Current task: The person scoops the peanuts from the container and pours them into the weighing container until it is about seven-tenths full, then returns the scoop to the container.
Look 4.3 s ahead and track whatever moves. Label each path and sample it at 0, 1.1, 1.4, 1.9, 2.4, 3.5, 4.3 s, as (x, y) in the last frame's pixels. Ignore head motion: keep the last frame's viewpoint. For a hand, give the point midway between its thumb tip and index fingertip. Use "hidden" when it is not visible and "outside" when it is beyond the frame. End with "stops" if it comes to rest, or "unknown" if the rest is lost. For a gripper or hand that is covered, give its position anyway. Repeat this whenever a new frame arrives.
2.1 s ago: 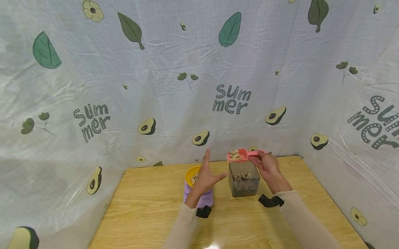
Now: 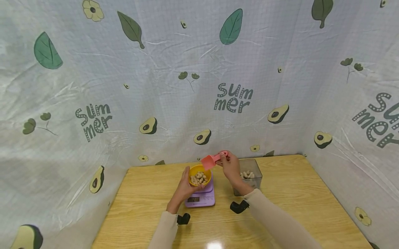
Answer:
pink plastic scoop: (212, 160) (250, 159) (251, 162) (251, 165) (244, 169) (246, 167) (246, 166)
left hand: (193, 176) (224, 166) (233, 168) (236, 171) stops
right hand: (216, 154) (259, 153) (256, 155) (251, 159) (244, 164) (253, 159) (258, 160)

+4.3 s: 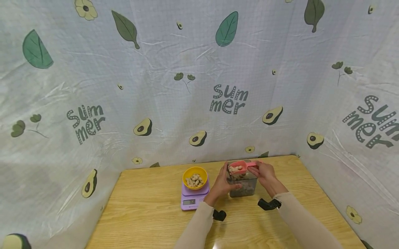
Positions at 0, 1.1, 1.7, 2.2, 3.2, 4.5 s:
pink plastic scoop: (241, 167) (242, 156) (224, 155) (210, 164) (208, 160) (244, 159)
left hand: (231, 172) (227, 165) (204, 164) (191, 172) (190, 178) (218, 170)
right hand: (253, 161) (255, 151) (236, 151) (220, 159) (211, 153) (256, 152)

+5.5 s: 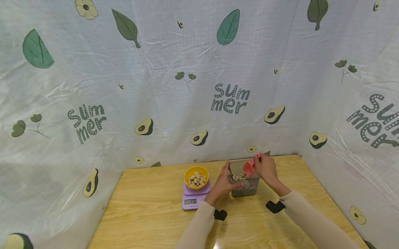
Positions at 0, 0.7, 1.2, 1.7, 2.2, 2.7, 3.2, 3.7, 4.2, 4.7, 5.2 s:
pink plastic scoop: (251, 167) (245, 172) (242, 170) (243, 168) (247, 169) (243, 170) (246, 170) (242, 169) (241, 169) stops
right hand: (252, 159) (246, 165) (245, 162) (251, 160) (259, 162) (250, 162) (249, 164) (244, 163) unknown

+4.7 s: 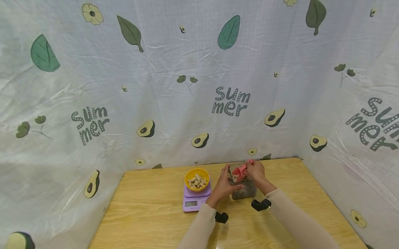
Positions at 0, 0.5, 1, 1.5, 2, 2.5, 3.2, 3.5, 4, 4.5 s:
pink plastic scoop: (241, 172) (240, 170) (241, 170) (248, 167) (243, 159) (226, 158) (209, 168) (206, 167) (211, 164) (232, 160)
left hand: (233, 174) (233, 174) (233, 174) (232, 173) (224, 166) (201, 166) (191, 178) (191, 180) (191, 180) (190, 176)
right hand: (243, 164) (245, 162) (253, 163) (261, 162) (255, 153) (238, 153) (216, 160) (210, 159) (216, 155) (240, 153)

